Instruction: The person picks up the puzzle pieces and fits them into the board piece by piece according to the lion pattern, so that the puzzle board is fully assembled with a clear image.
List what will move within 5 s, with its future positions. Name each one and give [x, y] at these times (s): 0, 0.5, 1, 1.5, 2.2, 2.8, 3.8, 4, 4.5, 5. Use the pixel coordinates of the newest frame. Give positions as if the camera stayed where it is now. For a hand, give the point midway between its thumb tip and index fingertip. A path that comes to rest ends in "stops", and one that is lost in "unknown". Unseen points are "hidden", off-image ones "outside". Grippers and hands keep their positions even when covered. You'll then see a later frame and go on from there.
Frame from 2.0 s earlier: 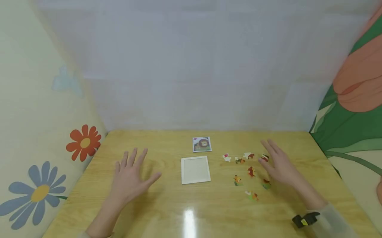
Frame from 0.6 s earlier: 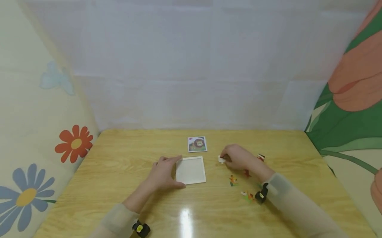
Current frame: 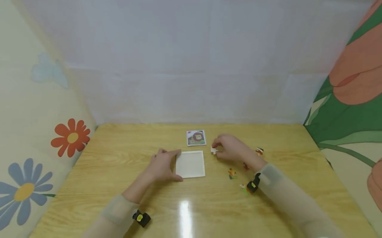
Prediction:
white puzzle piece with pink mark: [214, 151] [196, 157] [184, 158] stops
right hand: [202, 151] [183, 154] [174, 156] [174, 157] [173, 157] [176, 157] [212, 133] [220, 134] [230, 139] [231, 145]

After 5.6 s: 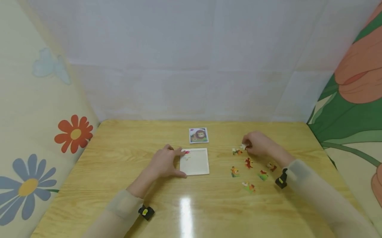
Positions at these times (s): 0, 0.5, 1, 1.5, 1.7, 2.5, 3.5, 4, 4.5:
white and brown puzzle piece: [245, 147] [241, 139] [222, 136] [204, 145] [200, 148] [193, 154] stops
right hand: [232, 146] [226, 138] [209, 138] [191, 146] [186, 149] [181, 154] [182, 155] [182, 153] [199, 132]

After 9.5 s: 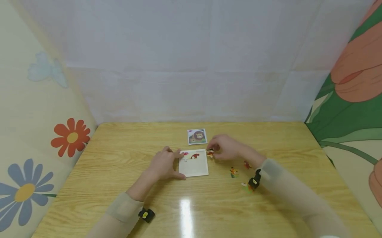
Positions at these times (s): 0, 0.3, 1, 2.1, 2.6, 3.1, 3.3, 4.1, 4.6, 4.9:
puzzle piece with dark green corner: [210, 154] [203, 155] stops
right hand: [199, 152] [192, 153] [189, 154] [187, 154] [194, 142] [210, 133] [216, 133] [223, 147] [223, 153] [223, 152]

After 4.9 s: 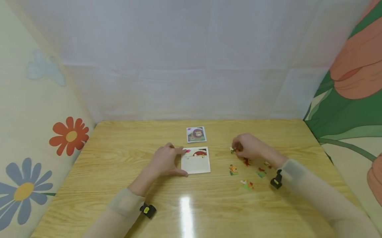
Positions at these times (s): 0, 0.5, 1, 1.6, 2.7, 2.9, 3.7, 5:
green, white and orange puzzle piece: [235, 149] [226, 145] [203, 153] [190, 158] stops
right hand: [222, 150] [211, 146] [191, 152] [179, 158] [177, 160] [177, 160] [190, 146] [236, 141]

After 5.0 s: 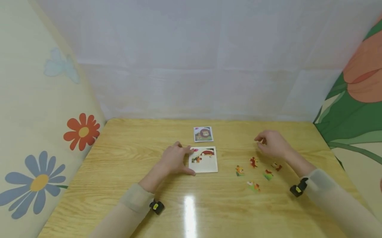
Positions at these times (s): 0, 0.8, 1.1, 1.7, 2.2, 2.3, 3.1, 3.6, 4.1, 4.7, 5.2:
red-brown and orange puzzle piece: [253, 162] [253, 162] [253, 162] [247, 158] [223, 150] [220, 150] [204, 159] stops
right hand: [243, 142] [240, 156] [240, 161] [234, 156] [211, 149] [208, 149] [193, 158] [192, 159] [193, 161] [189, 161] [194, 156]

